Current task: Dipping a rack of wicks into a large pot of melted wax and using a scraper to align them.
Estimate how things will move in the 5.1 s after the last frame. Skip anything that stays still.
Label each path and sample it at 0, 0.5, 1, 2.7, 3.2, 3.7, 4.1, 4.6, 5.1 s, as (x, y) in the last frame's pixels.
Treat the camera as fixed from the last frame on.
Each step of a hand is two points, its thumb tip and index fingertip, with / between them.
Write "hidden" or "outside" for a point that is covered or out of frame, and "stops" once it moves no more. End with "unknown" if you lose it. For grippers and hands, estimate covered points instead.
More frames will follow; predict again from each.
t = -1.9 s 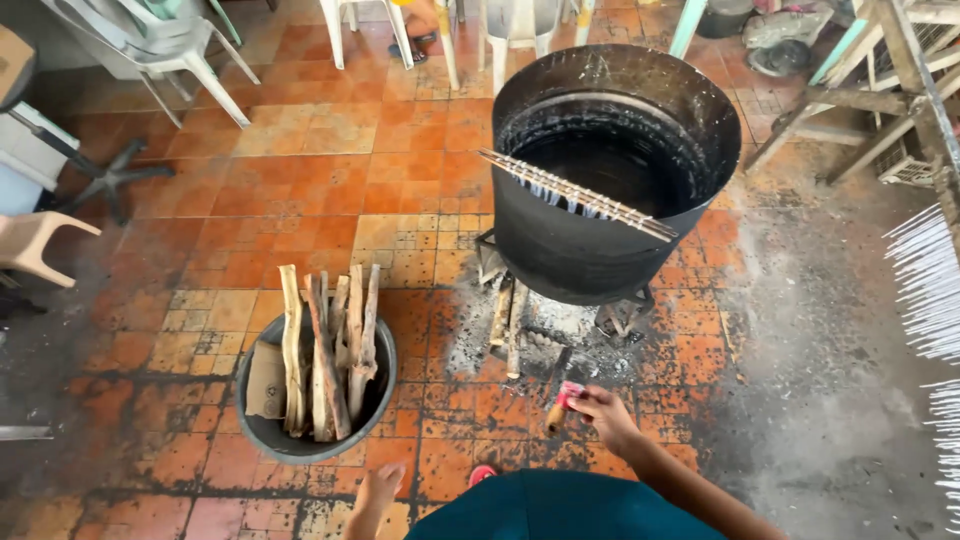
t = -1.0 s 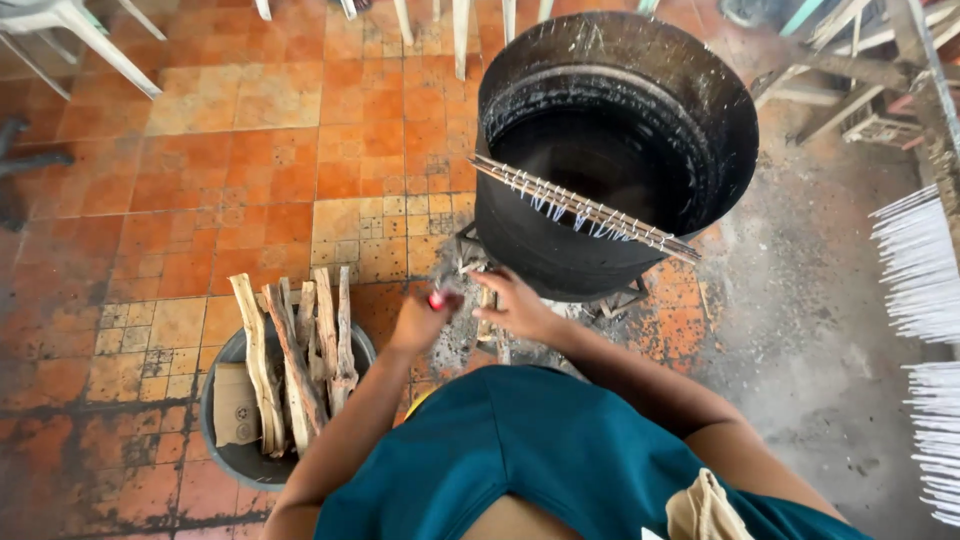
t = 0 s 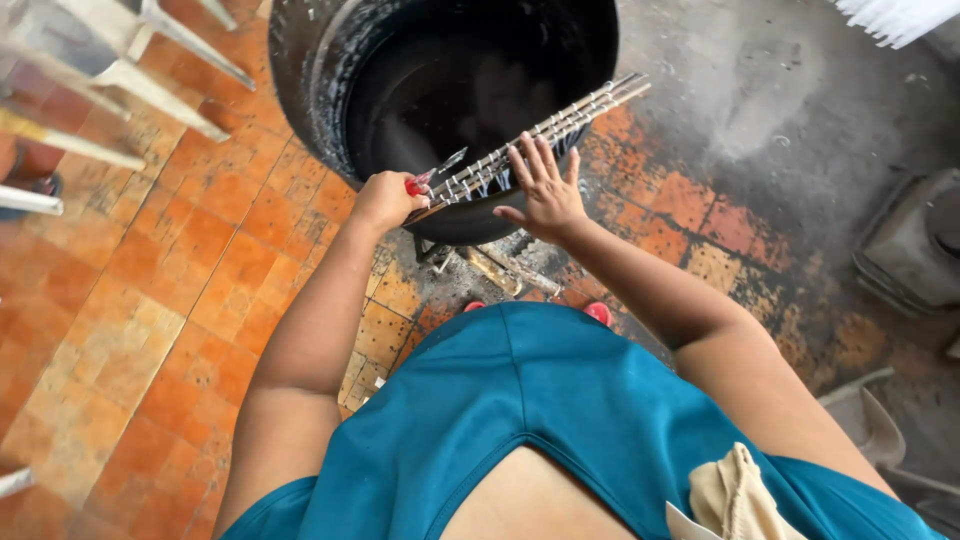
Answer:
red-handled metal scraper: (427, 179) (437, 185) (436, 172) (58, 163) outside outside outside outside outside
wooden rod with hanging white wicks: (528, 138) (523, 133) (519, 115) (282, 84) (363, 502) outside outside outside outside
left hand: (429, 207)/(419, 189) (426, 195)/(425, 185) (416, 181)/(417, 173) (69, 174)/(52, 179) unknown
right hand: (490, 214)/(510, 150) (491, 217)/(509, 150) (493, 219)/(512, 151) (526, 186)/(527, 111) (508, 254)/(473, 205) outside outside outside outside

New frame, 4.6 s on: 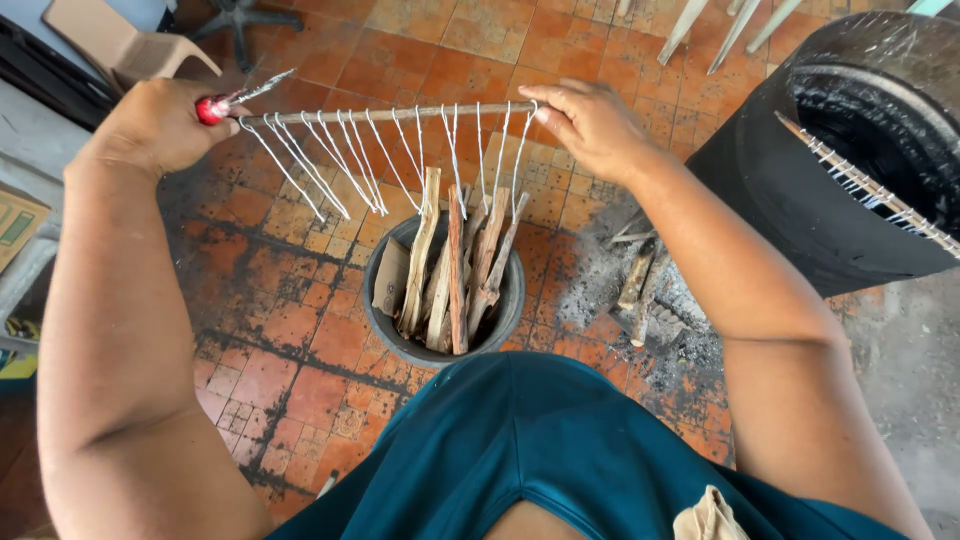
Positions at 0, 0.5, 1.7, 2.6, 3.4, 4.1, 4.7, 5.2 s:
red-handled metal scraper: (230, 104) (395, 59) (492, 82) (467, 157) (400, 165) (429, 171) (413, 246) (403, 146)
wooden rod with hanging white wicks: (387, 114) (397, 118) (381, 100) (418, 53) (419, 73) (420, 86) (431, 58) (418, 96)
left hand: (232, 125)/(229, 124) (395, 77)/(376, 61) (466, 102)/(457, 81) (462, 183)/(460, 168) (392, 203)/(394, 177) (421, 202)/(420, 184) (410, 258)/(409, 250) (404, 179)/(395, 148)
right hand: (540, 114)/(522, 91) (548, 116)/(549, 122) (549, 116)/(551, 125) (573, 93)/(568, 104) (584, 119)/(576, 130) (583, 127)/(579, 139) (593, 101)/(586, 109) (592, 140)/(582, 149)

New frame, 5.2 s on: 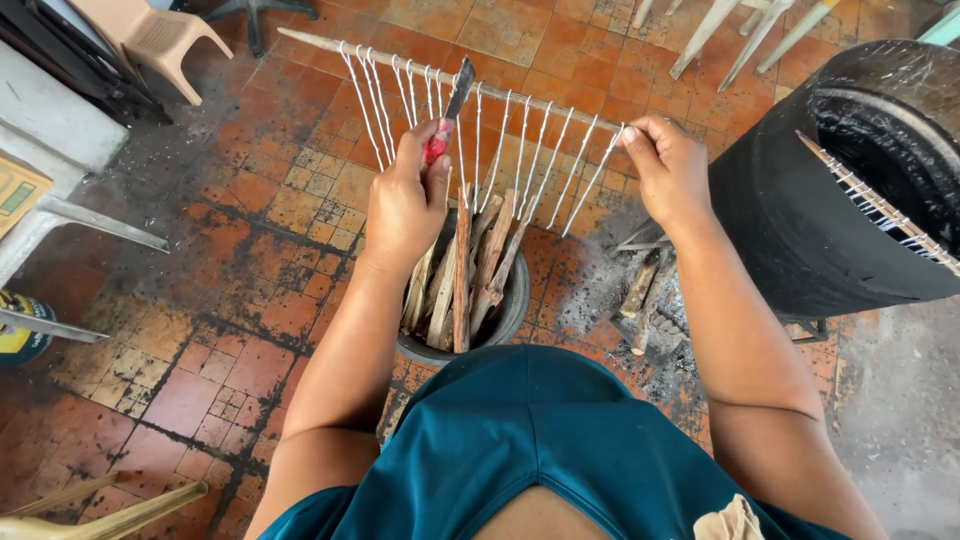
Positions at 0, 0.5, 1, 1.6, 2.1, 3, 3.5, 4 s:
red-handled metal scraper: (446, 127) (424, 125) (411, 122) (389, 129) (459, 204) (438, 154) (396, 242) (376, 104)
wooden rod with hanging white wicks: (458, 81) (456, 87) (456, 81) (488, 75) (524, 51) (514, 67) (523, 69) (533, 100)
left hand: (444, 162)/(437, 129) (424, 158)/(415, 126) (408, 152)/(403, 122) (384, 164)/(380, 135) (452, 221)/(458, 203) (438, 178)/(432, 151) (402, 249)/(397, 243) (379, 137)/(368, 106)
right hand: (630, 136)/(618, 145) (629, 139)/(617, 148) (635, 134)/(625, 147) (660, 125)/(648, 140) (706, 109)/(691, 123) (701, 129)/(687, 140) (711, 133)/(695, 144) (709, 161)/(694, 170)

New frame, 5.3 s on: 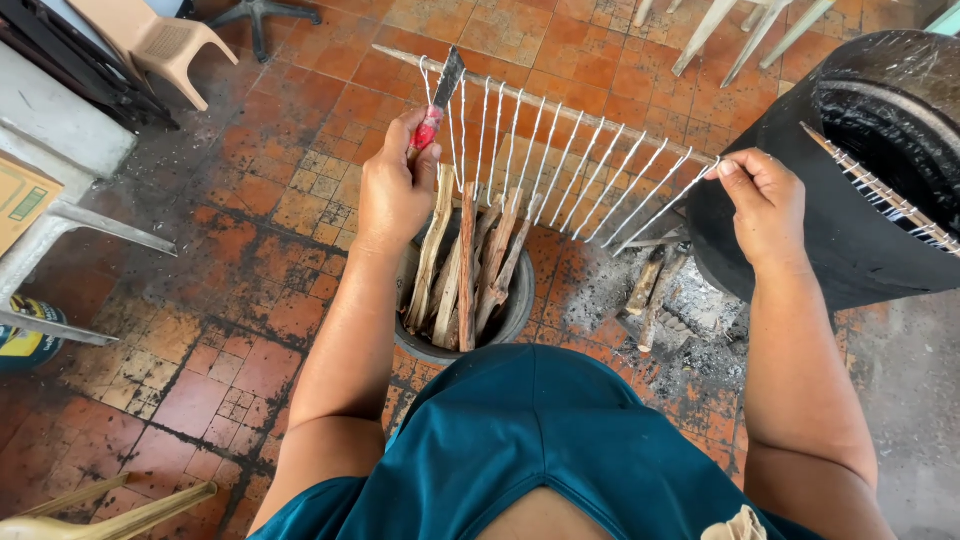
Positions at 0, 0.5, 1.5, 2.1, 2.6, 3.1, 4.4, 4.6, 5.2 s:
red-handled metal scraper: (434, 117) (435, 143) (464, 109) (522, 130) (528, 130) (558, 150) (773, 280) (882, 377) outside
wooden rod with hanging white wicks: (547, 105) (551, 92) (572, 95) (585, 102) (586, 104) (588, 107) (927, 506) outside outside
left hand: (429, 149)/(428, 115) (431, 171)/(427, 147) (459, 142)/(459, 106) (511, 165)/(515, 124) (515, 164)/(520, 126) (544, 181)/(553, 144) (759, 320)/(765, 297) (863, 416)/(868, 392) outside
right hand: (727, 164)/(712, 173) (735, 156)/(719, 165) (754, 170)/(738, 179) (769, 185)/(751, 194) (771, 185)/(754, 197) (773, 187)/(754, 195) outside outside outside

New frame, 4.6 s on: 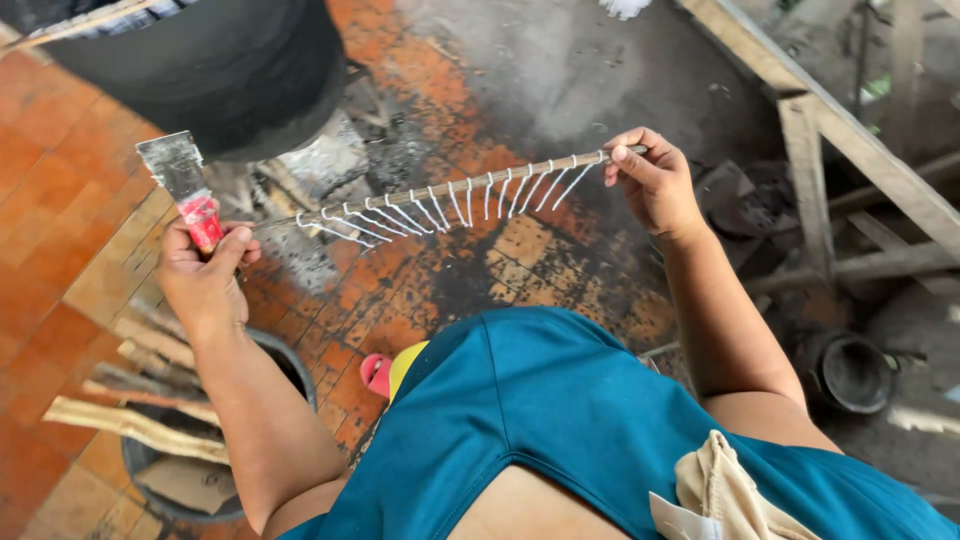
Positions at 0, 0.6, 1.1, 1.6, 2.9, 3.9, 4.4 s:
red-handled metal scraper: (192, 202) outside outside outside outside outside outside
wooden rod with hanging white wicks: (442, 189) (648, 56) outside outside outside outside outside
left hand: (241, 227)/(217, 214) (490, 28)/outside outside outside outside outside outside
right hand: (616, 151)/(610, 149) (819, 86)/(809, 85) outside outside outside outside (793, 7)/(806, 16)

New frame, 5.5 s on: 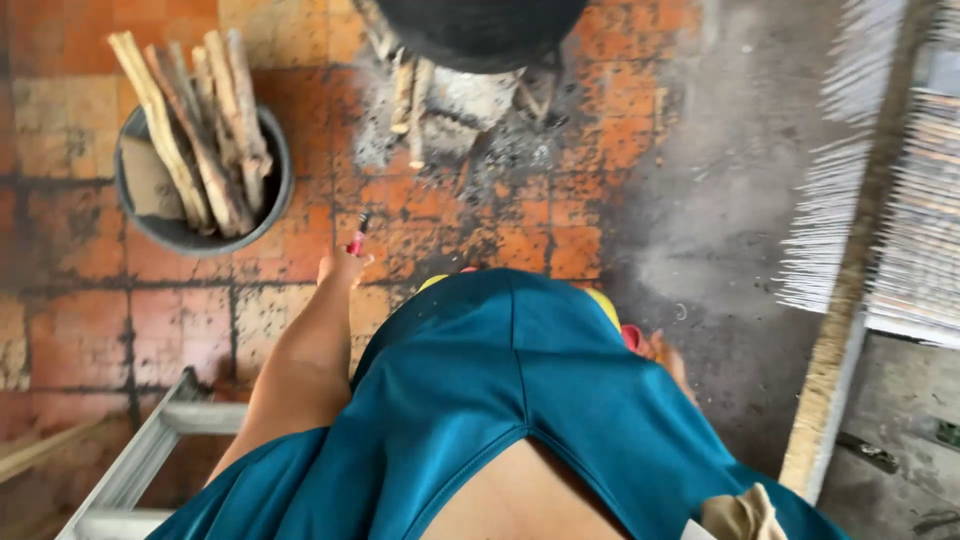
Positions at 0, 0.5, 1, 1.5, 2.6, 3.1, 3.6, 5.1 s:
red-handled metal scraper: (358, 239) (275, 94) outside outside outside outside outside outside
left hand: (373, 255)/(357, 249) (308, 111)/(305, 116) outside outside outside outside outside outside
right hand: (671, 288)/(663, 291) (634, 123)/(640, 123) outside outside outside outside outside outside

